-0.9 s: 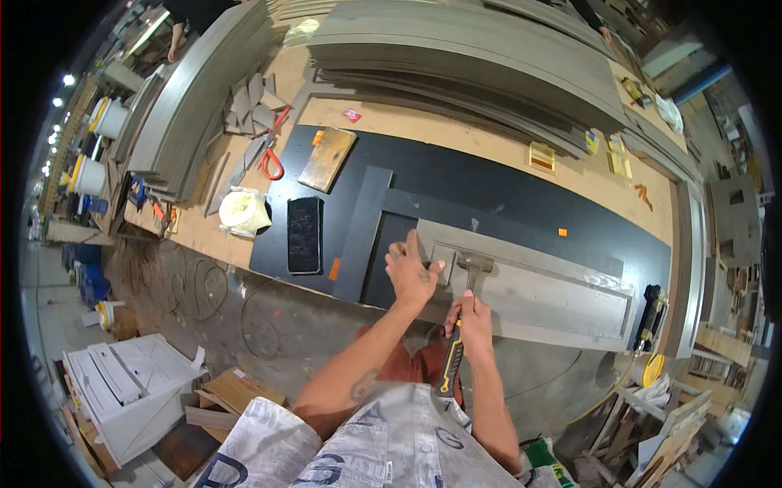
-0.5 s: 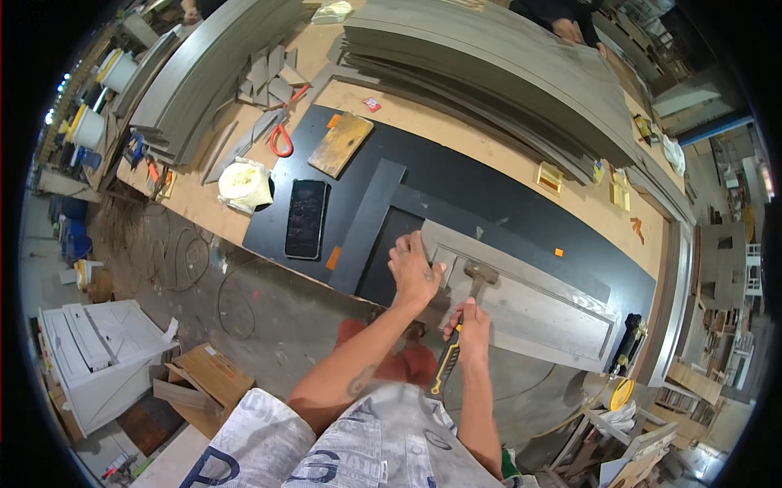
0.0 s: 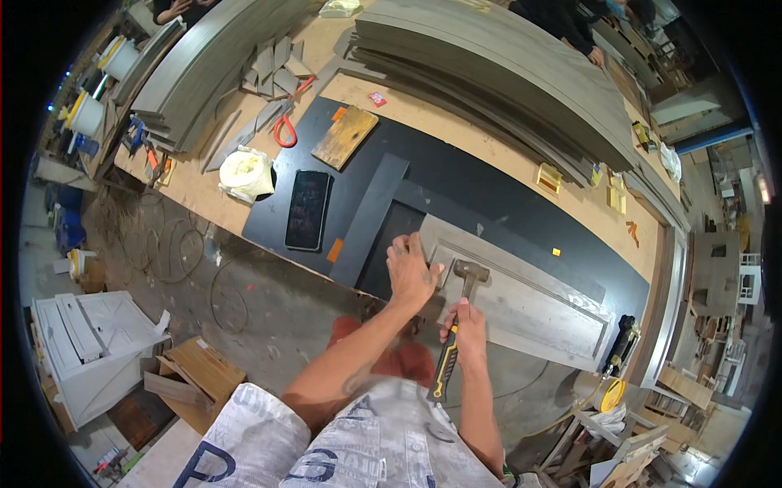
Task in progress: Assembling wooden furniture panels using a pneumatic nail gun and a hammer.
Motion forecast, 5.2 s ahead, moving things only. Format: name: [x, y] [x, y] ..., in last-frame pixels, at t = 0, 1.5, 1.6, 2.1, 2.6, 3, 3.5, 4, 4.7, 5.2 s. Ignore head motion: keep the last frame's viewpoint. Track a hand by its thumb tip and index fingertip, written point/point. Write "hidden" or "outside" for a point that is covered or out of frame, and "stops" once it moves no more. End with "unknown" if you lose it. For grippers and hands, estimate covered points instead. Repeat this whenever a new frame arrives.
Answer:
hammer with black and yellow handle: [457, 320] [416, 342] [422, 343] [419, 340] [429, 336] [446, 330] [444, 318] [446, 311] [458, 315] [476, 349]
small grey wooden block: [440, 267] [422, 267] [422, 267] [420, 267] [428, 268] [434, 267] [435, 265] [434, 258] [440, 260] [436, 266]
left hand: [438, 268]/[415, 236] [411, 274]/[391, 263] [409, 274]/[389, 264] [411, 277]/[390, 261] [424, 267]/[403, 238] [433, 263]/[407, 236] [433, 259]/[414, 225] [430, 254]/[413, 219] [437, 254]/[418, 219] [426, 234]/[410, 207]
right hand: [465, 298]/[450, 312] [432, 319]/[418, 330] [432, 321]/[417, 331] [427, 316]/[413, 327] [433, 316]/[423, 322] [453, 308]/[441, 317] [448, 298]/[439, 308] [450, 292]/[442, 302] [461, 291]/[452, 302] [479, 328]/[469, 339]

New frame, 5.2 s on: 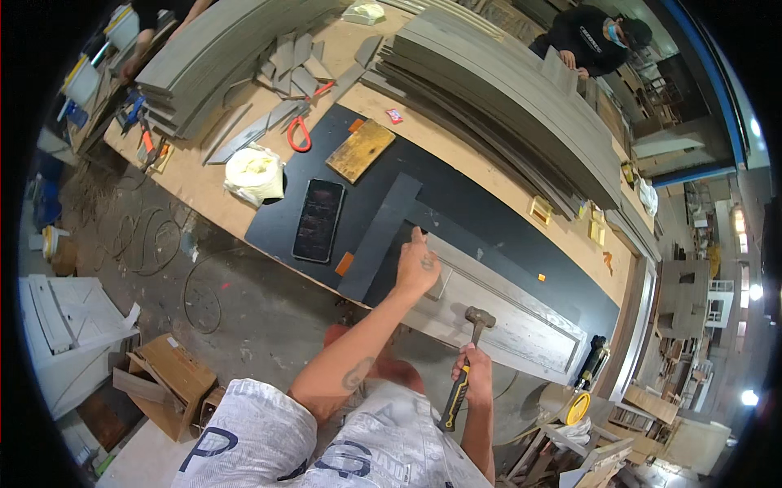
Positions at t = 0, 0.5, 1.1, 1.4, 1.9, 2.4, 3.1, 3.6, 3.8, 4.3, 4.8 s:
hammer with black and yellow handle: [468, 362] [478, 373] [522, 435] [527, 427] [547, 383] [541, 372] [542, 373] [542, 373] [529, 378] [537, 393] [539, 397]
small grey wooden block: [437, 284] [440, 283] [555, 342] [572, 352] [564, 346] [562, 349] [561, 349] [561, 350] [561, 355] [554, 362] [556, 360]
left hand: [430, 254]/[416, 227] [426, 318]/[439, 284] [546, 353]/[554, 341] [573, 344]/[587, 332] [572, 342]/[571, 334] [563, 345]/[575, 338] [564, 346]/[575, 338] [563, 345]/[576, 339] [563, 350]/[575, 346] [553, 366]/[562, 366] [555, 368]/[563, 365]
right hand: [472, 344]/[462, 353] [479, 355]/[471, 364] [527, 426]/[519, 431] [530, 421]/[523, 427] [547, 381]/[551, 373] [541, 365]/[545, 359] [538, 368]/[546, 359] [542, 366]/[546, 363] [525, 376]/[534, 367] [540, 381]/[539, 384] [543, 382]/[542, 385]

